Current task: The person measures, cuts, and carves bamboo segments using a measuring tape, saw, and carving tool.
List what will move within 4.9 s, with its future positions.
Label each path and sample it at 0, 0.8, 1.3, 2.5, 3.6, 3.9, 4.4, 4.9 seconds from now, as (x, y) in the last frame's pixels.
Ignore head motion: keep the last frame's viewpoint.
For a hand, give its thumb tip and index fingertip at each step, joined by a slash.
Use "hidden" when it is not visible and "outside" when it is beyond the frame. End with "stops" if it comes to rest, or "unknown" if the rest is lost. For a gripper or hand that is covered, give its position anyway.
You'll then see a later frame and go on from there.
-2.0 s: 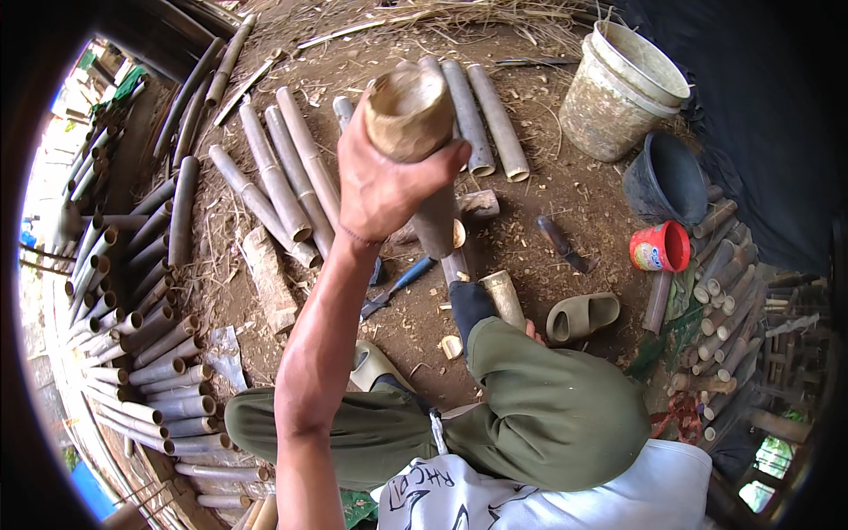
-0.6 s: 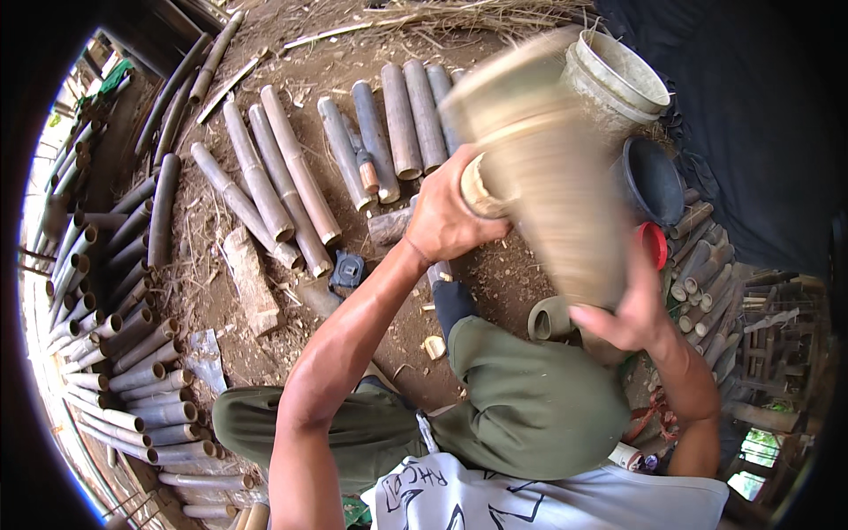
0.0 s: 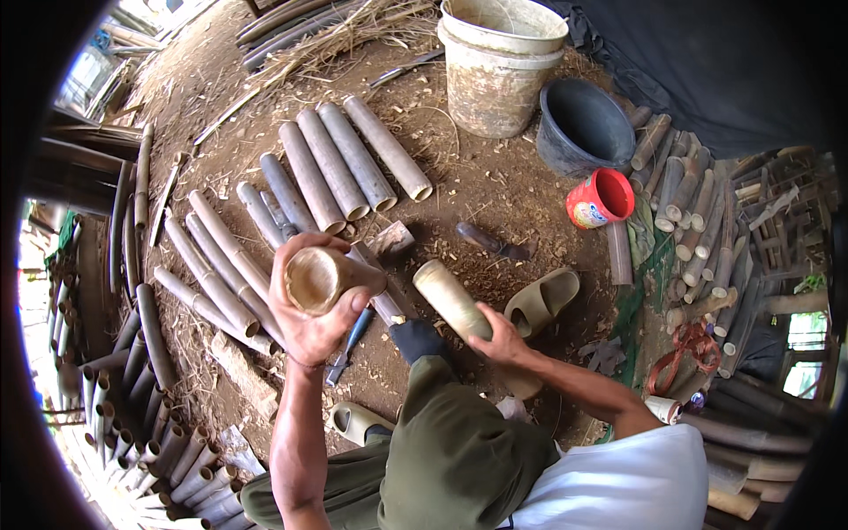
short brown bamboo tube with carved ends: (334, 278) (327, 296) (327, 306) (372, 249) (381, 220) (388, 261) (528, 68) (438, 174)
pale wooden club mallet: (470, 322) (430, 329) stops
short dark carving knife: (492, 242) (483, 246) (420, 304) (504, 231) (500, 252) stops
left hand: (373, 296)/(319, 234) (357, 314)/(314, 252) (361, 320)/(315, 257) (400, 276)/(334, 209) (389, 276)/(357, 233) (407, 280)/(366, 246) (451, 195)/(422, 103) (410, 304)/(378, 317)
right hand: (473, 330)/(481, 293) (495, 282)/(482, 252) (444, 297)/(442, 283) (499, 252)/(510, 225) (354, 295)/(338, 236) (359, 299)/(351, 238) (490, 246)/(504, 130) (445, 233)/(461, 196)

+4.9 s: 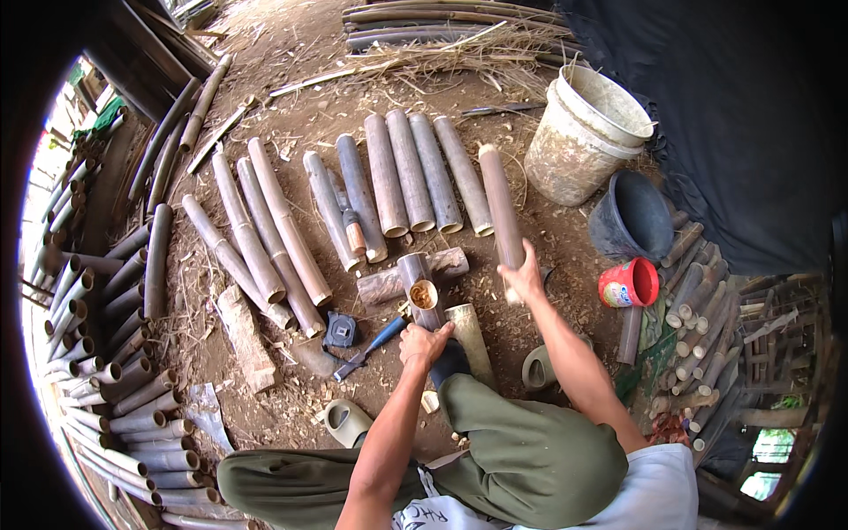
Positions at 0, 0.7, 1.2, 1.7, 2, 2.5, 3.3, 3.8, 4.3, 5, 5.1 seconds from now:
short brown bamboo tube with carved ends: (504, 219) (489, 180) stops
dark bamboo tube with notched holes: (423, 299) (425, 314) (412, 298) (413, 282) stops
machete with wooden handle: (347, 212) (347, 212) (347, 212) (309, 203) (459, 228) (642, 287) (497, 299) (487, 298) (487, 298) (497, 295) (495, 297)
long tan bamboo tube: (288, 221) (288, 221) (288, 221) (288, 221) (288, 221) (288, 221) (288, 221) (281, 213) (350, 273) (324, 242) (320, 247)
long grey-brown bamboo tube: (277, 246) (277, 246) (277, 246) (277, 246) (277, 246) (277, 246) (281, 245) (275, 224) stops
left hand: (446, 327)/(406, 330) (433, 297)/(403, 297) (421, 296)/(398, 295) (341, 234)/(331, 244) (418, 293)/(411, 283) (370, 351)/(367, 341) (307, 324)/(297, 330) (321, 289)/(309, 264) (375, 365)/(363, 325) (376, 297)/(349, 264) (373, 297)/(345, 264)
right hand: (494, 273)/(517, 245) (488, 405)/(496, 392) (479, 404)/(489, 392) (432, 303)/(438, 285) (444, 267)/(429, 254) (652, 280)/(645, 270) (486, 353)/(503, 331) (489, 403)/(503, 382) (399, 330)/(389, 295) (486, 318)/(506, 304) (485, 320)/(505, 303)

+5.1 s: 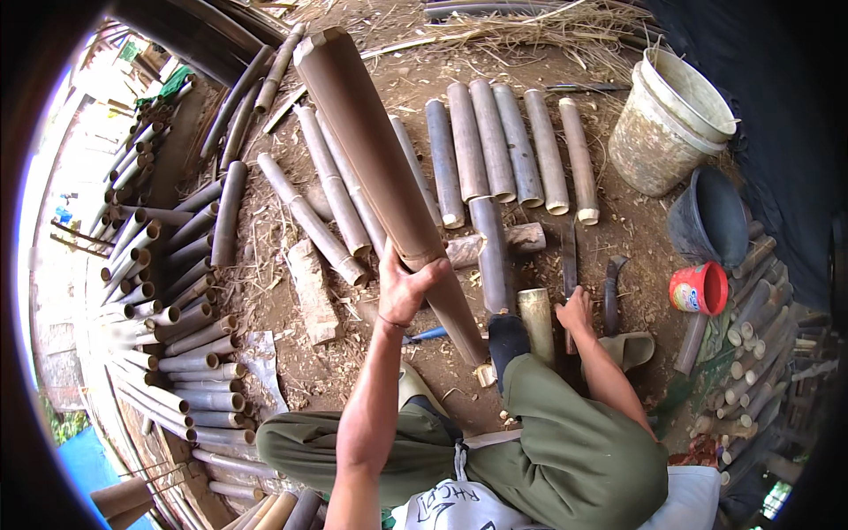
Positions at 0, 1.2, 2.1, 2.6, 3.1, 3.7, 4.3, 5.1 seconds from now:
pale wooden club mallet: (538, 330) (538, 330) (538, 330) (538, 330) (538, 330) (538, 330) (538, 330) (625, 253)
machete with wooden handle: (570, 278) (585, 228) (537, 251) (597, 271) (602, 274) (508, 214) (373, 201) (435, 264)
long tan bamboo tube: (398, 208) (423, 247) (454, 244) (453, 250) (322, 237) (381, 166) stops
left hand: (446, 262)/(421, 227) (342, 374)/(326, 268) (396, 353)/(352, 276) (388, 370)/(357, 274) (431, 238)/(400, 216) (509, 245)/(511, 255) (397, 224)/(392, 225) (433, 268)/(398, 277)
right hand: (557, 301)/(579, 286) (597, 268)/(595, 253) (557, 261)/(563, 255) (614, 280)/(615, 271) (623, 292)/(619, 273) (522, 290)/(557, 238) (543, 374)/(569, 351) (627, 314)/(616, 281)

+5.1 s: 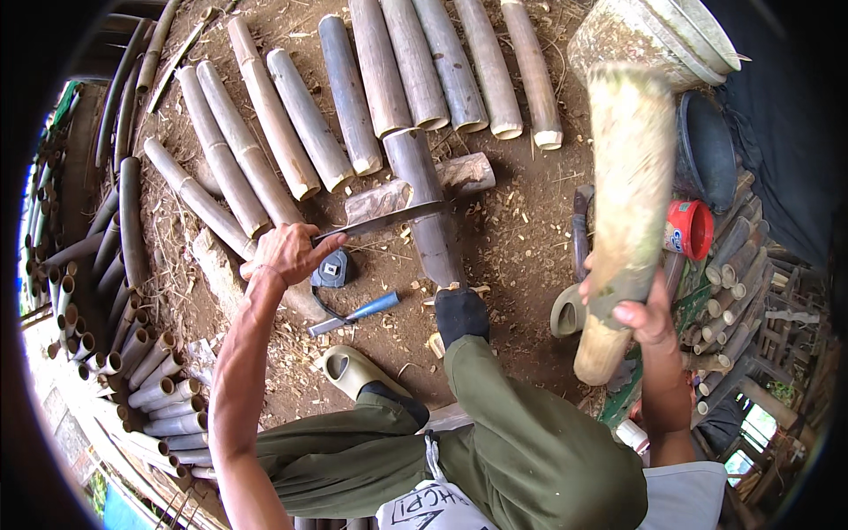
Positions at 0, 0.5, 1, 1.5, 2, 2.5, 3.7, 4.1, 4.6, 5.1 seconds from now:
pale wooden club mallet: (625, 225) (554, 171) (597, 114) (584, 146) (625, 173) (563, 199) (508, 241) (502, 280) (472, 382) (516, 247)
machete with wooden handle: (351, 229) (345, 235) (344, 235) (354, 232) (342, 212) (371, 292) (362, 269) (367, 268) (371, 261) (359, 259)
left hand: (348, 239)/(309, 255) (338, 245)/(302, 260) (338, 247)/(312, 250) (349, 246)/(315, 252) (341, 229)/(312, 233) (347, 311)/(336, 303) (337, 290)/(329, 290) (340, 288)/(327, 285) (343, 277)/(330, 277) (346, 279)/(328, 274)
right hand: (623, 309)/(601, 247) (564, 272)/(564, 162) (532, 159)/(575, 88) (537, 207)/(568, 141) (620, 214)/(613, 149) (567, 268)/(575, 182) (524, 292)/(483, 266) (533, 294)/(489, 251) (508, 331)/(473, 317) (548, 262)/(521, 217)

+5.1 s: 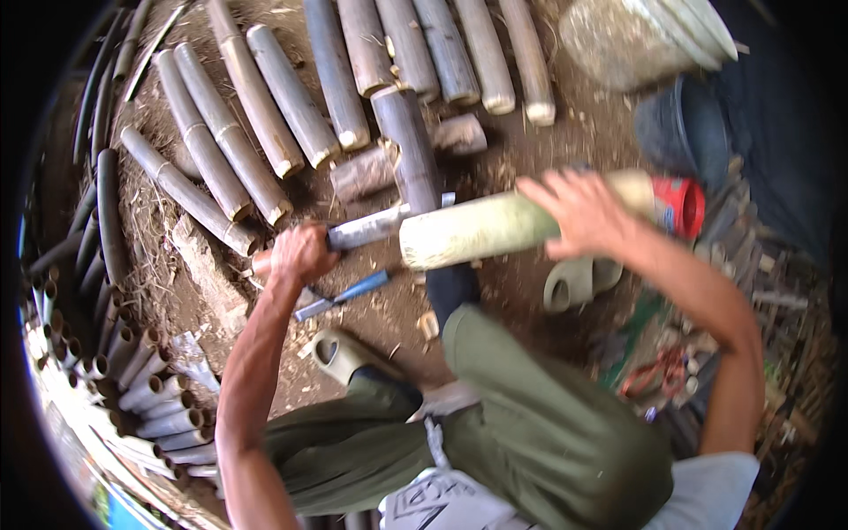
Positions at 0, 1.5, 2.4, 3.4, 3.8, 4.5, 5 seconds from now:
pale wooden club mallet: (523, 220) (473, 149) (538, 108) (510, 207) (585, 313) (481, 325) (481, 325)
short dark carving knife: (580, 211) (580, 211) (580, 211) (580, 211) (580, 211) (582, 204) (570, 189)
machete with wooden handle: (352, 233) (340, 198) (339, 241) (340, 229) (251, 138) (256, 156) (256, 156)
left hand: (339, 254)/(320, 250) (323, 204)/(296, 212) (322, 249)/(304, 242) (329, 243)/(314, 235) (260, 164)/(241, 171) (377, 290)/(369, 282) (496, 309)/(502, 295)
right hand: (552, 238)/(526, 191) (501, 197)/(515, 105) (526, 177)/(568, 85) (544, 227)/(511, 178) (595, 348)/(606, 298) (547, 226)/(567, 208) (578, 239)/(569, 205)

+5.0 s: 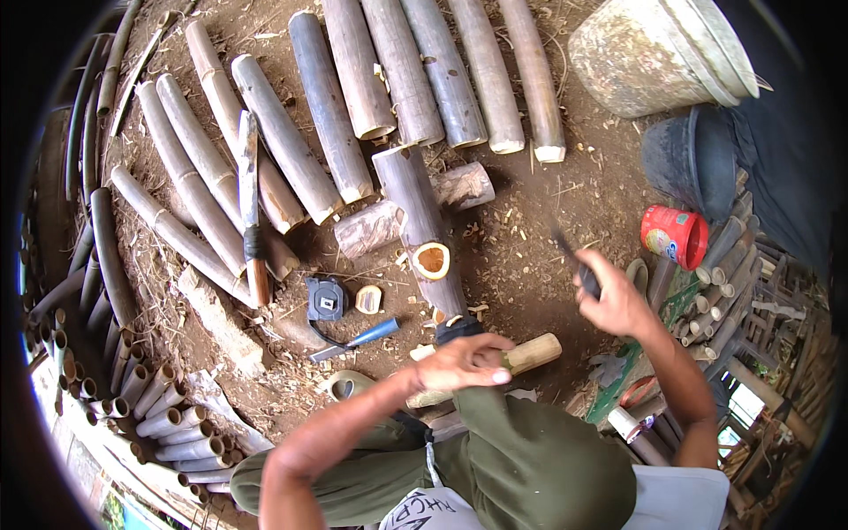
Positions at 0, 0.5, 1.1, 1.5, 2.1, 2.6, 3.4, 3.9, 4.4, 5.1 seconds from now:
short dark carving knife: (578, 265) (504, 275) (474, 280) (478, 211) (499, 226) (425, 325) (399, 281) (414, 325) (409, 317) (425, 319)
left hand: (502, 373)/(506, 346) (465, 282)/(491, 267) (465, 268)/(478, 271) (423, 262)/(452, 250) (423, 263)/(463, 253) (432, 375)/(417, 352) (377, 319)/(369, 303) (379, 366)/(381, 337) (363, 342)/(372, 325) (440, 355)/(424, 348)
right hand: (581, 291)/(574, 255) (506, 297)/(498, 278) (488, 297)/(481, 273) (454, 267)/(459, 267) (470, 276)/(464, 264) (421, 310)/(423, 322) (419, 265)/(399, 282) (431, 303)/(412, 313) (423, 307)/(403, 311) (419, 310)/(421, 322)

